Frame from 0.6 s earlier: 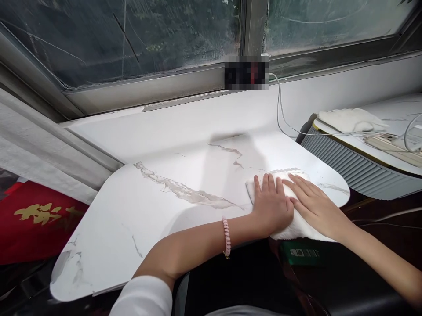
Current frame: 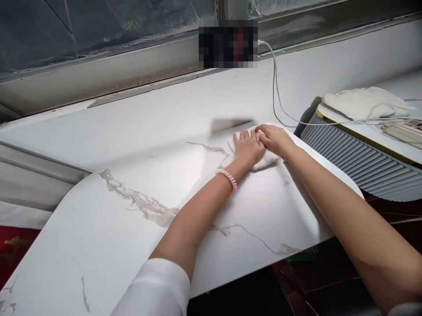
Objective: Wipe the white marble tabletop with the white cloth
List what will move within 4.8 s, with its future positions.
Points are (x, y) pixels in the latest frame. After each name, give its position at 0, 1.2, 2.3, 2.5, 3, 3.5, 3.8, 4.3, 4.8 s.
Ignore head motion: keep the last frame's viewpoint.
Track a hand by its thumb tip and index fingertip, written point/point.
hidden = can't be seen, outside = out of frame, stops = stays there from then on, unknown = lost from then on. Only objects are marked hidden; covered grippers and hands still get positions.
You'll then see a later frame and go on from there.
folded white cloth: (257, 153) (303, 207) (226, 148) (228, 150) (240, 211) (229, 208) (208, 172) (204, 164) (191, 249)
left hand: (259, 139)/(254, 131) (303, 194)/(292, 172) (227, 136)/(228, 130) (227, 139)/(226, 132) (242, 199)/(238, 178) (228, 199)/(225, 178) (201, 161)/(204, 151) (197, 155)/(199, 147) (188, 238)/(191, 212)
right hand: (261, 136)/(254, 133) (306, 188)/(294, 173) (231, 134)/(227, 132) (231, 137)/(226, 133) (246, 195)/(239, 176) (233, 195)/(228, 177) (209, 160)/(206, 151) (203, 156)/(201, 147) (195, 240)/(191, 211)

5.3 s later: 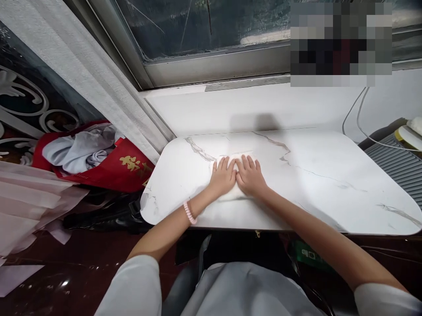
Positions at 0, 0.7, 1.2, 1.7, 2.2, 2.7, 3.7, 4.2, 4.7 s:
folded white cloth: (233, 179) (224, 155) (190, 205) (184, 162) (201, 152) (215, 198) (246, 151) (265, 204) (263, 174)
left hand: (234, 170)/(235, 161) (221, 151)/(222, 144) (186, 197)/(191, 183) (180, 156)/(184, 148) (198, 146)/(200, 138) (218, 193)/(215, 177) (244, 143)/(244, 136) (268, 197)/(266, 178) (264, 167)/(266, 156)
right hand: (238, 172)/(237, 160) (225, 151)/(224, 144) (190, 206)/(190, 184) (183, 159)/(183, 149) (202, 148)/(200, 140) (225, 196)/(216, 178) (249, 144)/(247, 136) (270, 195)/(265, 176) (268, 167)/(268, 155)

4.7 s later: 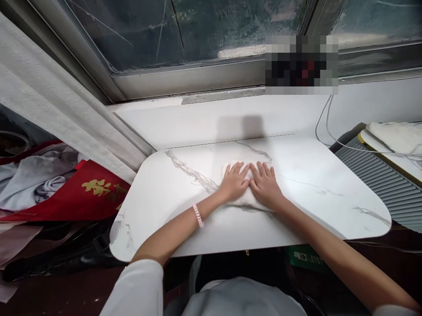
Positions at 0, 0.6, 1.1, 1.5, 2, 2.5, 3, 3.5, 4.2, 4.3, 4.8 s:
folded white cloth: (247, 186) (250, 157) (299, 213) (303, 199) (290, 152) (321, 169) (326, 220) (272, 174) (258, 163) (258, 175) (249, 227)
left hand: (247, 179)/(248, 166) (248, 150)/(248, 142) (308, 209)/(297, 188) (311, 194)/(303, 177) (293, 145)/(289, 137) (326, 164)/(319, 153) (334, 220)/(328, 197) (277, 164)/(276, 157) (255, 157)/(256, 148) (257, 167)/(257, 156) (251, 224)/(251, 202)
right hand: (252, 178)/(251, 165) (254, 150)/(251, 142) (305, 206)/(296, 187) (310, 190)/(302, 176) (293, 145)/(289, 137) (326, 165)/(320, 154) (333, 218)/(333, 194) (279, 168)/(277, 158) (261, 159)/(259, 149) (262, 168)/(259, 157) (254, 222)/(253, 199)

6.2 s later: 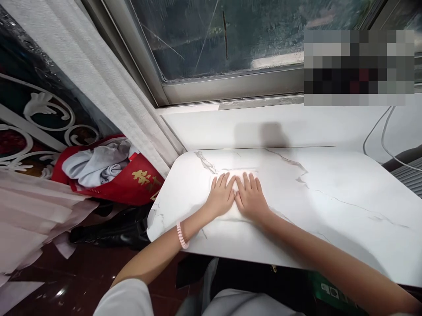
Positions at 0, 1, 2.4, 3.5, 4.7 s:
folded white cloth: (234, 196) (190, 175) (243, 209) (277, 206) (291, 163)
left hand: (231, 190)/(234, 178) (186, 172)/(190, 163) (242, 204)/(242, 189) (279, 200)/(274, 183) (291, 152)/(289, 147)
right hand: (236, 192)/(236, 178) (191, 172)/(191, 162) (247, 205)/(243, 189) (282, 201)/(275, 183) (296, 155)/(290, 147)

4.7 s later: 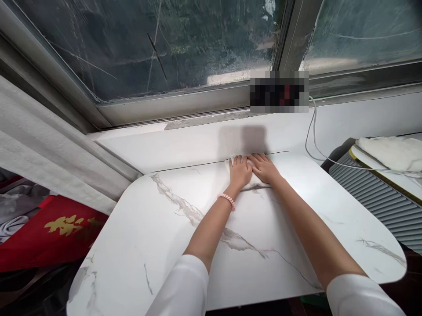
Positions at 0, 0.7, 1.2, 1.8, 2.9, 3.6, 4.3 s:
folded white cloth: (250, 173) (267, 221) (279, 253) (277, 172) (306, 232) (323, 196) (285, 176)
left hand: (247, 163)/(246, 157) (269, 214)/(265, 198) (285, 246)/(275, 218) (282, 166)/(277, 157) (316, 227)/(305, 204) (330, 193)/(319, 178) (291, 172)/(285, 161)
right hand: (253, 165)/(248, 157) (271, 220)/(265, 200) (284, 242)/(273, 217) (283, 164)/(277, 157) (314, 224)/(308, 203) (328, 185)/(318, 174) (291, 167)/(285, 159)

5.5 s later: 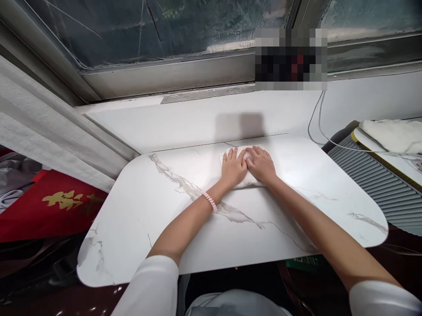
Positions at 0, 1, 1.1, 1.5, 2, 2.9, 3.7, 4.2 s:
folded white cloth: (246, 169) (235, 221) (230, 236) (211, 213) (200, 161) (166, 255) (155, 172) (144, 176)
left hand: (244, 159)/(244, 151) (235, 213)/(235, 193) (231, 228)/(231, 205) (211, 206)/(213, 188) (196, 153)/(199, 146) (162, 244)/(168, 220) (152, 165)/(158, 156) (140, 169)/(146, 160)
right hand: (249, 159)/(246, 150) (239, 212)/(237, 192) (236, 228)/(232, 204) (216, 207)/(214, 188) (201, 156)/(201, 147) (168, 251)/(166, 223) (155, 168)/(158, 158) (140, 173)/(145, 160)

